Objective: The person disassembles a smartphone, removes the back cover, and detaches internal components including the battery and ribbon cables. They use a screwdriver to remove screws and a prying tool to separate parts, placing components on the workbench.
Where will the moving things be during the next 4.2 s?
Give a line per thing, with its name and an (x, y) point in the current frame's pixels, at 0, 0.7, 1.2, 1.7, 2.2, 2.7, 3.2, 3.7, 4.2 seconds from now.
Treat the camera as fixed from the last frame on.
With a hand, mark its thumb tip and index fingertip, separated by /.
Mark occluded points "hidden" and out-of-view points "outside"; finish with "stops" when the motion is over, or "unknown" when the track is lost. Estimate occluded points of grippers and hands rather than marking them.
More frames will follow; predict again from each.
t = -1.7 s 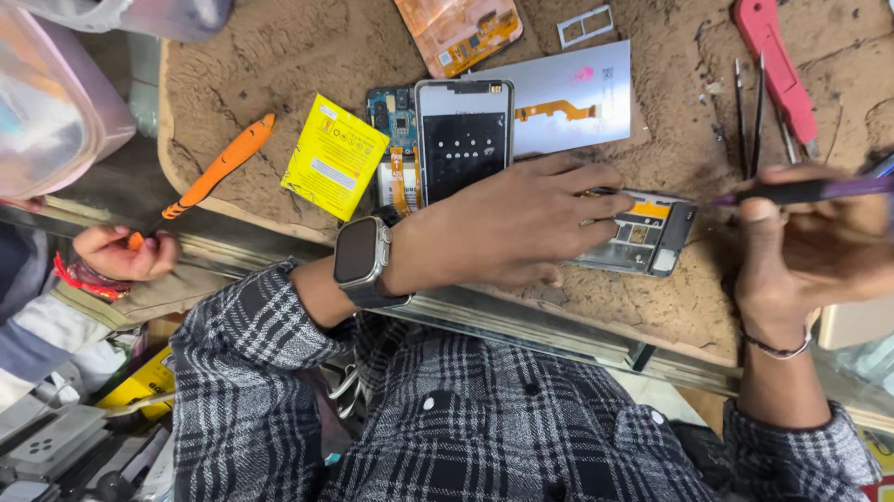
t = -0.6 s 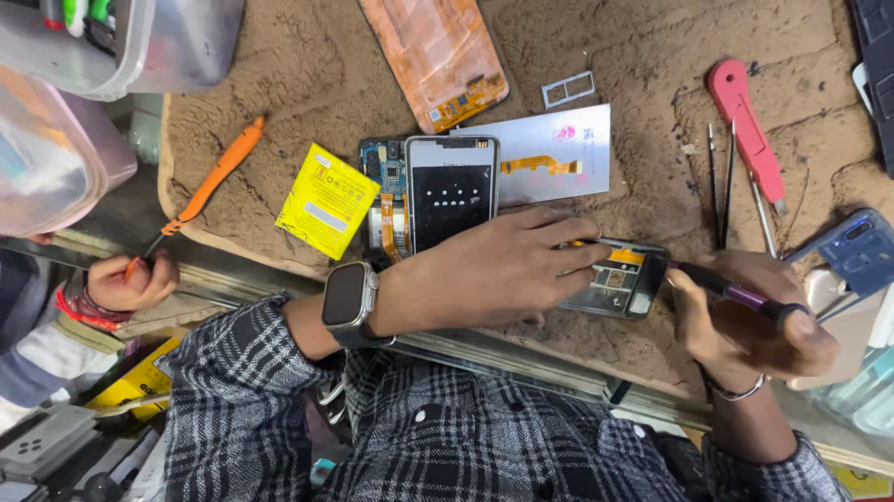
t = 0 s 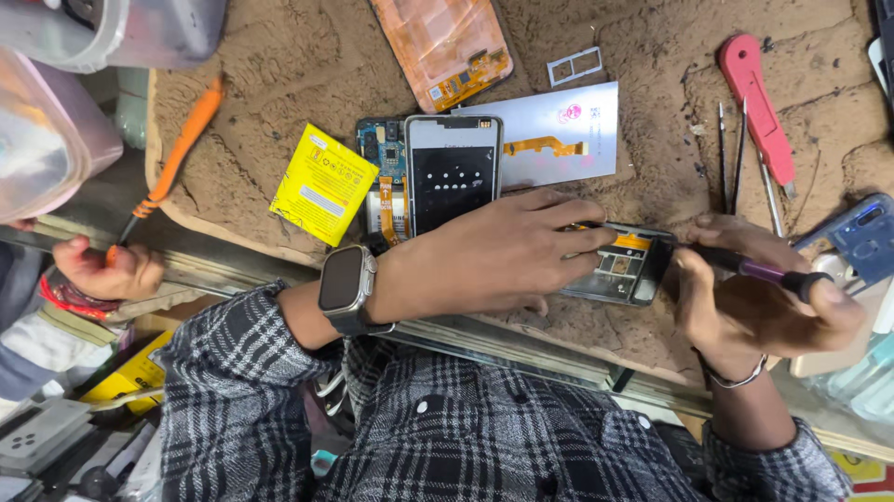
purple and black screwdriver: (747, 266) (740, 281) (753, 248) (726, 207) (727, 174) (565, 147) (552, 134) stops
left hand: (531, 316)/(588, 260) (533, 315)/(591, 260) (482, 117)/(522, 99) (448, 82)/(491, 58) (476, 87)/(487, 66) (445, 77)/(474, 48) (461, 37)/outside (449, 62)/(471, 21) (453, 60)/(480, 26)
right hand: (688, 260)/(802, 280) (800, 309)/(713, 257) (725, 234)/(731, 226) (739, 216)/(725, 211) (746, 224)/(745, 216) (595, 140)/(602, 134) (575, 120)/(584, 110) (584, 116)/(591, 109) (585, 121)/(589, 117)

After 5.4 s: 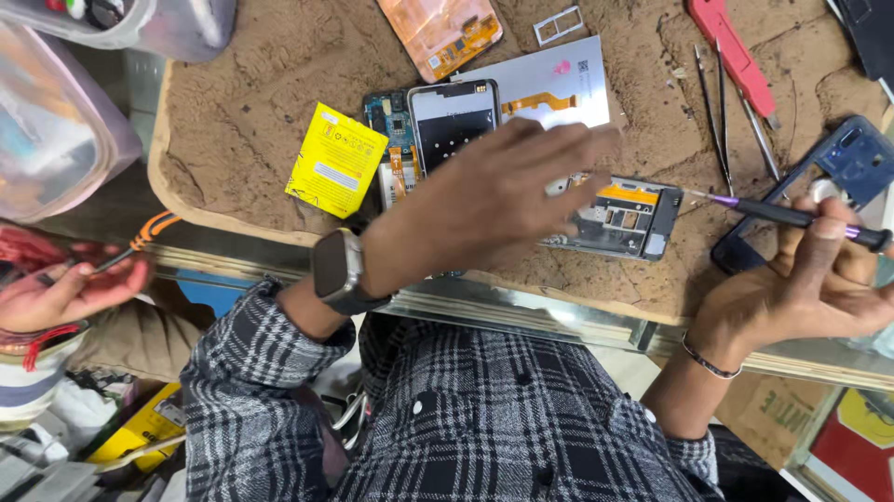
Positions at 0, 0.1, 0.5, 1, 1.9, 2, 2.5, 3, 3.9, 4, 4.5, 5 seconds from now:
purple and black screwdriver: (789, 216) (790, 213) (785, 216) (785, 216) (778, 212) (776, 213) (770, 211) (772, 210) (769, 225) (768, 225) (770, 215) (767, 213)
left hand: (576, 223)/(599, 171) (574, 250)/(600, 197) (557, 263)/(589, 198) (551, 264)/(579, 196) (543, 264)/(573, 194) (544, 264)/(574, 195) (541, 265)/(569, 194) stops
right hand: (845, 213)/(825, 224) (844, 212)/(821, 226) (844, 217)/(820, 233) (841, 213)/(820, 227) (840, 205)/(820, 211) (835, 208)/(819, 209) (832, 208)/(825, 195) (833, 209)/(829, 197) (806, 222)/(821, 218) (805, 224)/(823, 223) (824, 218)/(834, 201) (820, 223)/(813, 212)

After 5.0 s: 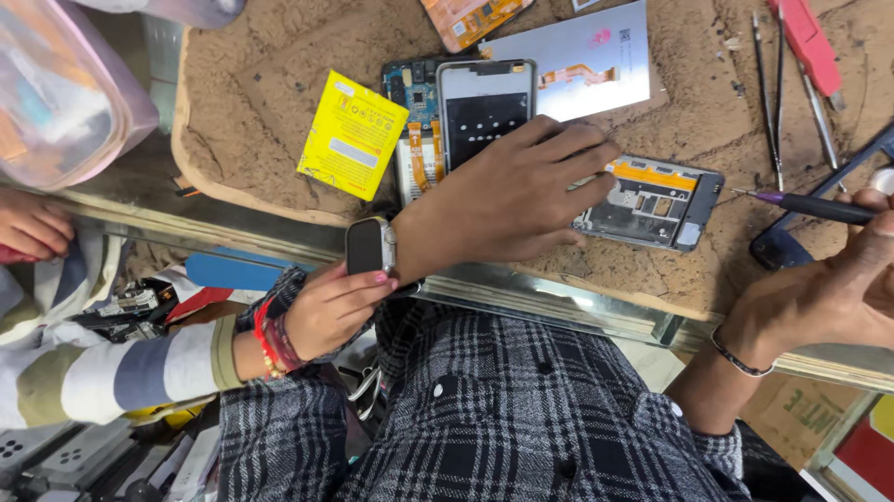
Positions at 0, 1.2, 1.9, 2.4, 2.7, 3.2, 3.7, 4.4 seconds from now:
purple and black screwdriver: (830, 209) (735, 192) (754, 202) (749, 193) (744, 194) (738, 190) (728, 186) (836, 222)
left hand: (572, 249)/(604, 180) (579, 214)/(596, 195) (581, 213)/(610, 191) (584, 213)/(608, 188) (587, 216)/(606, 187) (581, 207)/(595, 179) (601, 217)/(601, 177) (580, 255)/(608, 178)
right hand: (893, 223)/(885, 210) (787, 182)/(777, 179) (833, 199)/(821, 186) (826, 194)/(813, 186) (822, 189)/(802, 190) (739, 192)/(782, 178) (734, 184)/(763, 177) (853, 232)/(878, 224)

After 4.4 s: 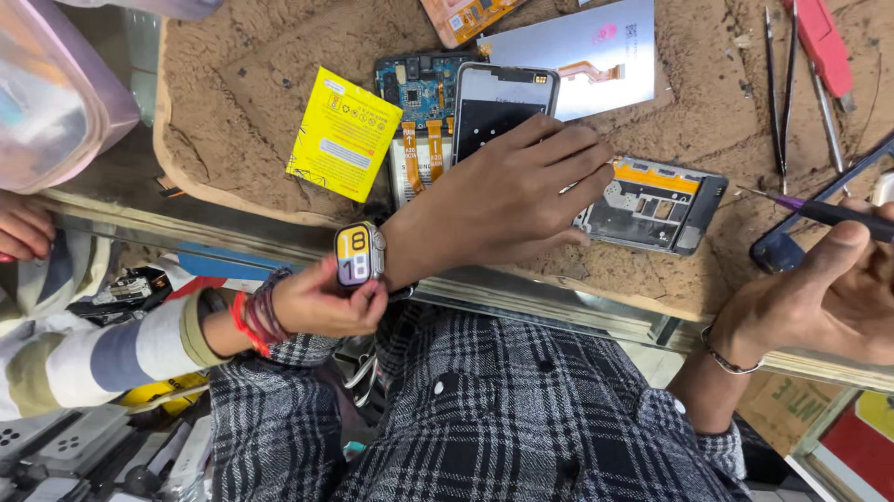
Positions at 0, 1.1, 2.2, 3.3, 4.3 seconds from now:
purple and black screwdriver: (835, 215) (809, 208) (819, 200) (813, 195) (821, 195)
left hand: (577, 250)/(606, 170) (571, 254)/(594, 176) (560, 253)/(591, 180) (566, 249)/(589, 174) (570, 250)/(588, 173)
right hand: (852, 225)/(877, 217) (788, 198)/(861, 197) (776, 195)/(839, 197) (775, 186)/(811, 178) (767, 192)/(856, 191)

